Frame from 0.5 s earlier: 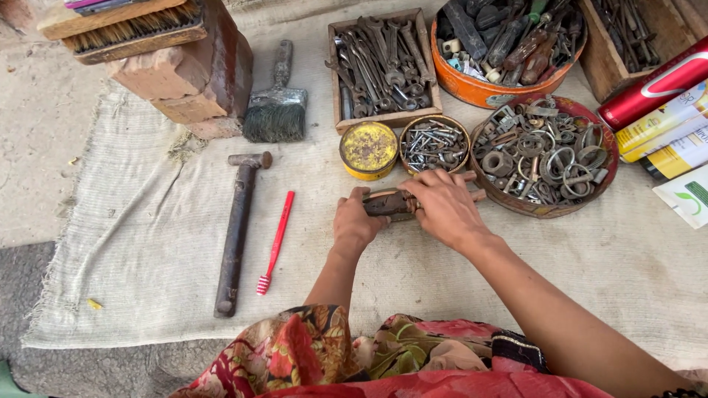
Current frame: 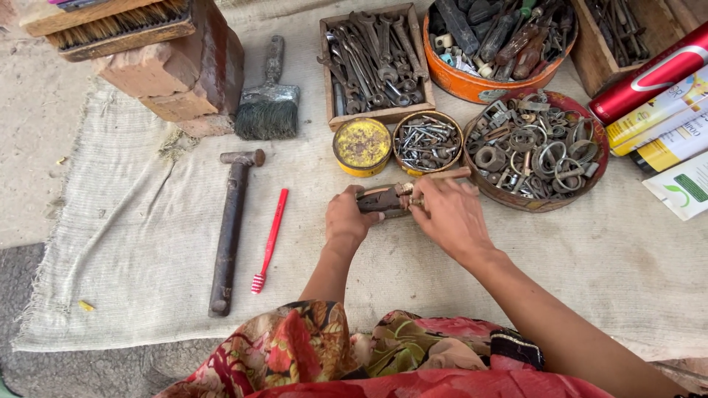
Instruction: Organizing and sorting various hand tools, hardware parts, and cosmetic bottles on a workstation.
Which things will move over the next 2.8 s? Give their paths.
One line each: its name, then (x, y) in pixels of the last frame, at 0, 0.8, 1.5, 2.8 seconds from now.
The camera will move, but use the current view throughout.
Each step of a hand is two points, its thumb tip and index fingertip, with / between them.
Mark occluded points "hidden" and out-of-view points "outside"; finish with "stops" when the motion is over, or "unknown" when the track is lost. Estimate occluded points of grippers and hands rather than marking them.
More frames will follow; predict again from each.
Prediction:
red toothbrush: (271, 240) (271, 240) (289, 248) (351, 188)
left hand: (381, 219)/(359, 191) (358, 226)/(339, 196) (277, 280)/(272, 272) (325, 200)/(318, 183)
right hand: (413, 206)/(420, 195) (429, 231)/(434, 224) (354, 285)/(358, 279) (373, 193)/(376, 187)

